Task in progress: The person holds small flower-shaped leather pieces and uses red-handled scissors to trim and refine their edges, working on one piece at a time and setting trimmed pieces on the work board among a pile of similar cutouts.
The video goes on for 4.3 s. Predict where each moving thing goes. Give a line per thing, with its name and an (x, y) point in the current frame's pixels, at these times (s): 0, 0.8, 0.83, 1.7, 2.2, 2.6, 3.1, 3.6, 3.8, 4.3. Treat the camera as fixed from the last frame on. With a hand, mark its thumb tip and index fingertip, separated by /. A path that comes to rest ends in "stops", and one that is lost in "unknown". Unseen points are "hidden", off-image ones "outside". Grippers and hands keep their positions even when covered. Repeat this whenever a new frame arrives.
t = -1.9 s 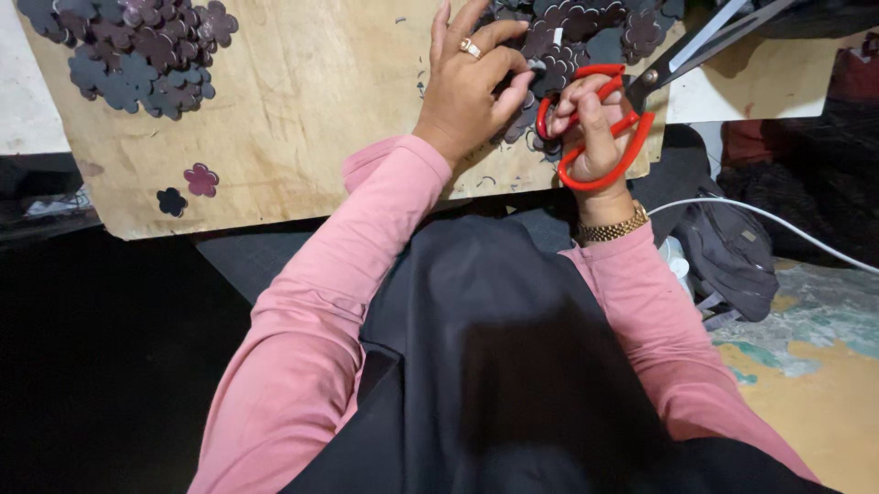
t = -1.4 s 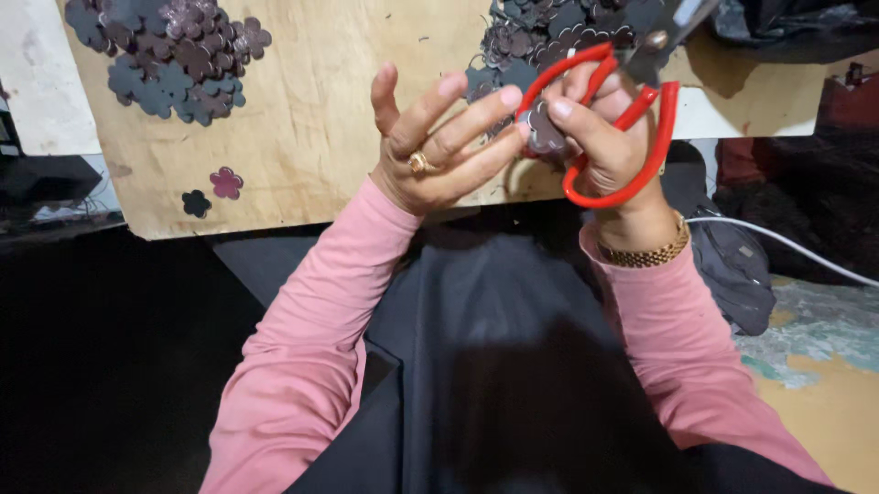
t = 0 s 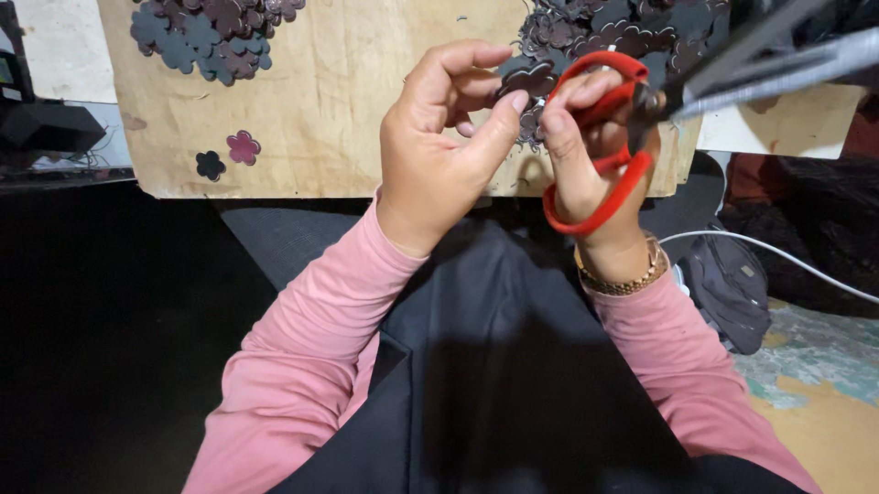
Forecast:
red-handled scissors: (648, 102) (541, 135) (536, 141) (534, 134) (530, 130) (535, 125) (527, 130) stops
dark brown leather flower piece: (529, 85) (517, 69) (516, 68) (524, 66) (525, 60) (520, 71) stops
left hand: (517, 106)/(496, 65) (503, 94)/(473, 31) (503, 93)/(472, 29) (513, 91)/(473, 28) (514, 85)/(485, 39) (515, 89)/(499, 78) (509, 88)/(487, 85) (511, 95)/(485, 77) stops
right hand: (546, 118)/(570, 111) (500, 200)/(497, 156) (497, 203)/(494, 155) (508, 193)/(499, 167) (519, 188)/(489, 153) (526, 181)/(492, 148) (520, 188)/(486, 139) (515, 195)/(485, 146) (518, 194)/(484, 142) (523, 185)/(487, 147)

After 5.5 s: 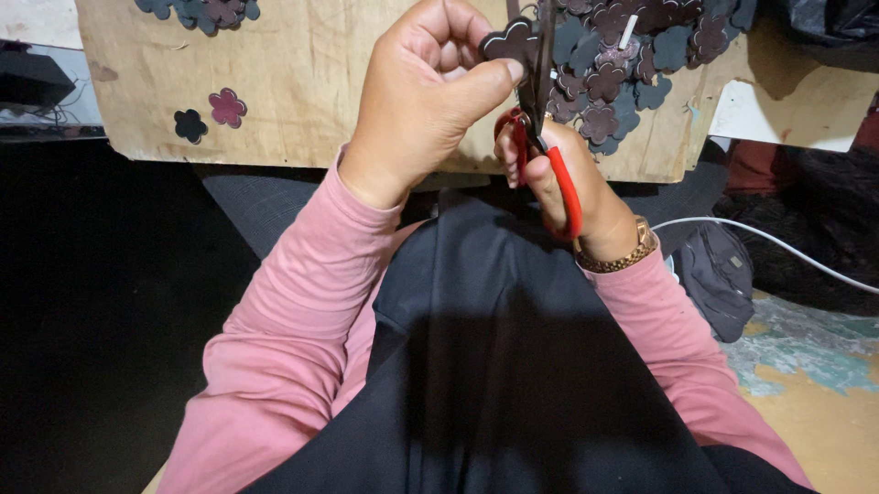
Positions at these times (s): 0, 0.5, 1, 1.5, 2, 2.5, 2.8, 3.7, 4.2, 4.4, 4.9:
red-handled scissors: (533, 121) (530, 123) (536, 116) (535, 121) (532, 122) (528, 137) (533, 138) (527, 146) (527, 142) (529, 143) (526, 135)
dark brown leather flower piece: (512, 48) (507, 54) (522, 41) (522, 36) (518, 20) (504, 41) (494, 38) (508, 73) (506, 70) (507, 70) (510, 61)
left hand: (509, 69)/(490, 44) (502, 76)/(485, 34) (505, 70)/(496, 46) (516, 66)/(515, 75) (509, 53)/(506, 66) (481, 59)/(478, 78) (474, 58)/(468, 75) (482, 94)/(467, 108) (484, 92)/(465, 106) (483, 87)/(470, 100) (488, 80)/(476, 91)
right hand: (538, 171)/(507, 159) (535, 174)/(506, 151) (543, 165)/(513, 163) (547, 167)/(505, 168) (548, 168)/(500, 168) (559, 192)/(513, 189) (555, 191)/(519, 186) (551, 211)/(502, 182) (546, 198)/(505, 183) (553, 195)/(510, 185) (554, 184)/(511, 189)

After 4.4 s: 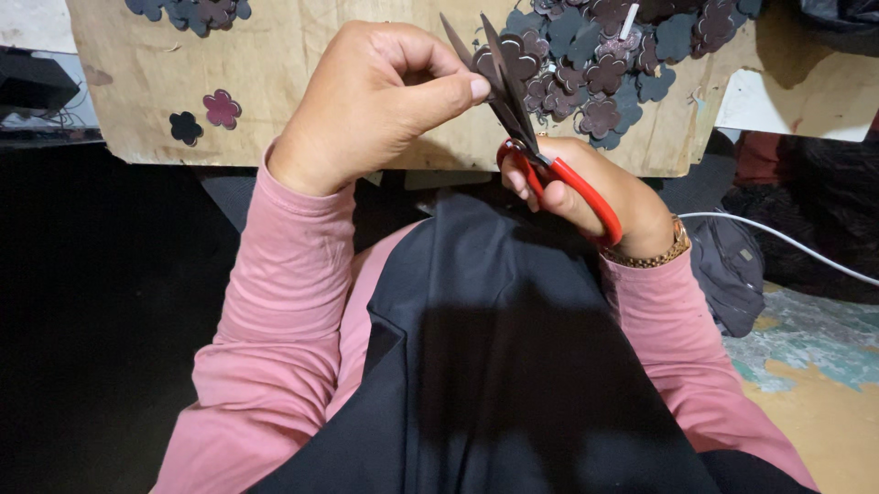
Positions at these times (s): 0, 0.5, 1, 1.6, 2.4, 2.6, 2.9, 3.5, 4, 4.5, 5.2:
red-handled scissors: (527, 140) (524, 132) (526, 128) (528, 127) (622, 42) (627, 41) (613, 51) (633, 53) (571, 66) (528, 103) (535, 114)
dark brown leather flower piece: (503, 65) (506, 55) (515, 56) (507, 34) (523, 48) (519, 49) (516, 60) (519, 57) (512, 33) (505, 25) (514, 46)
left hand: (479, 83)/(465, 97) (484, 76)/(471, 87) (493, 78)/(483, 87) (490, 50)/(482, 46) (500, 63)/(487, 59) (498, 60)/(486, 61) (501, 69)/(496, 60) (510, 64)/(511, 57) (498, 54)/(498, 28) (496, 54)/(471, 10) (500, 70)/(476, 30)
right hand: (552, 194)/(509, 182) (552, 182)/(511, 186) (545, 185)/(505, 173) (551, 186)/(500, 165) (540, 75)/(523, 75) (543, 79)/(524, 83) (539, 85)/(520, 81) (548, 86)/(532, 86) (535, 121)/(522, 91) (487, 173)/(495, 121) (511, 185)/(492, 118)

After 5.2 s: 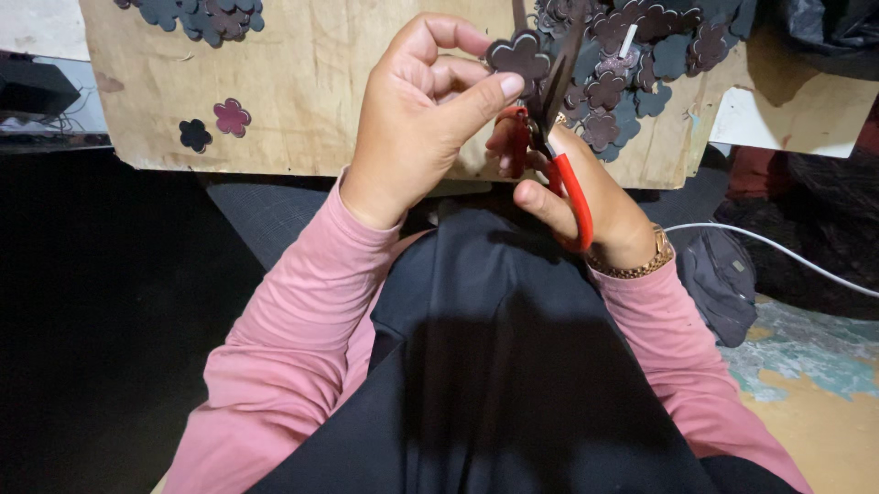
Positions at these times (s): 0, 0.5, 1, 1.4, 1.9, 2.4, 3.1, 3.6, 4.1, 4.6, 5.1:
red-handled scissors: (538, 126) (534, 125) (532, 121) (532, 120) (526, 124) (523, 132) (526, 132) (536, 119) (609, 68) (646, 62) (539, 107)
dark brown leather flower piece: (519, 62) (521, 67) (523, 68) (525, 61) (508, 54) (515, 79) (521, 81) (501, 36) (529, 79) (519, 68) (490, 47)
left hand: (506, 84)/(484, 46) (507, 89)/(493, 70) (511, 88)/(497, 69) (506, 75)/(494, 58) (488, 75)/(485, 32) (490, 93)/(478, 65) (498, 97)/(467, 69) (480, 64)/(477, 30) (515, 94)/(512, 85) (512, 81)/(516, 69) (487, 66)/(494, 54)
right hand: (515, 195)/(496, 130) (499, 185)/(498, 111) (520, 185)/(504, 143) (523, 185)/(498, 147) (514, 192)/(492, 147) (516, 197)/(486, 146) (511, 207)/(494, 155) (511, 173)/(503, 146) (537, 98)/(528, 87) (565, 85)/(559, 100) (502, 166)/(498, 119)

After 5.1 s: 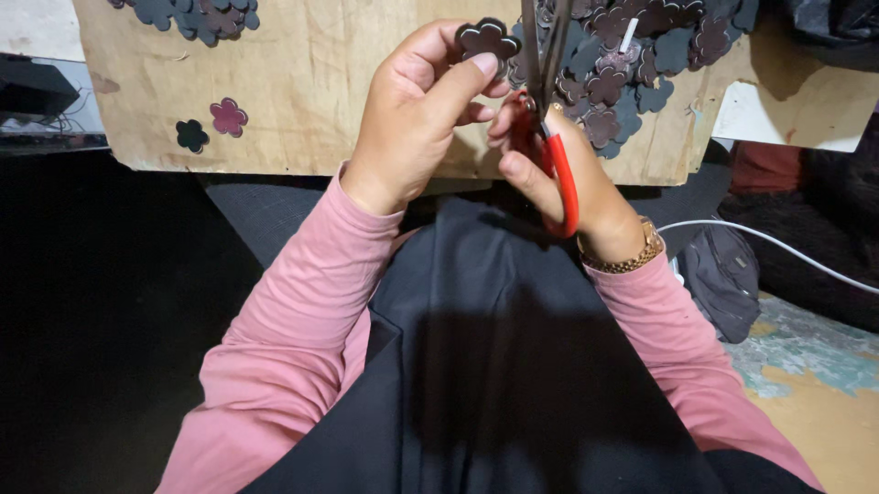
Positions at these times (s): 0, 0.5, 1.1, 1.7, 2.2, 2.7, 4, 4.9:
red-handled scissors: (538, 104) (523, 120) (524, 119) (522, 125) (523, 121) (524, 123) (511, 137) (511, 137)
dark brown leather flower piece: (488, 44) (501, 53) (505, 53) (497, 56) (502, 46) (508, 56) (492, 66) (494, 66)
left hand: (485, 63)/(492, 50) (497, 78)/(482, 43) (498, 78)/(484, 46) (491, 77)/(477, 48) (493, 76)/(492, 84) (501, 82)/(500, 97) (475, 93)/(467, 104) (478, 89)/(474, 96)
right hand: (501, 164)/(497, 117) (492, 183)/(487, 139) (500, 174)/(495, 148) (522, 172)/(504, 161) (534, 166)/(499, 169) (534, 178)/(490, 150) (526, 192)/(490, 176) (536, 177)/(493, 187)

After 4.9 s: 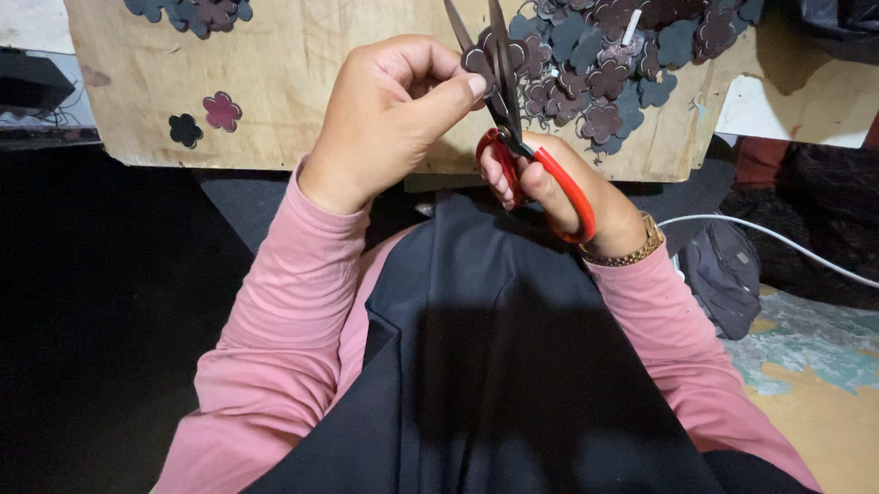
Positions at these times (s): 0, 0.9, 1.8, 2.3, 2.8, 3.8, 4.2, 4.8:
red-handled scissors: (511, 132) (518, 124) (525, 120) (549, 114) (602, 68) (625, 60) (599, 78) (608, 72)
dark brown leather flower piece: (493, 59) (497, 46) (512, 62) (504, 37) (522, 74) (491, 53) (460, 47) (469, 52)
left hand: (476, 83)/(473, 90) (482, 69)/(474, 59) (495, 85)/(485, 71) (489, 68)/(480, 56) (514, 89)/(518, 88) (492, 63)/(489, 51) (462, 43)/(469, 31) (467, 58)/(473, 44)
right hand: (536, 173)/(492, 183) (533, 183)/(481, 162) (520, 182)/(492, 136) (552, 161)/(506, 144) (538, 97)/(525, 95) (563, 92)/(555, 89) (557, 105)/(532, 99) (554, 97)/(538, 96)

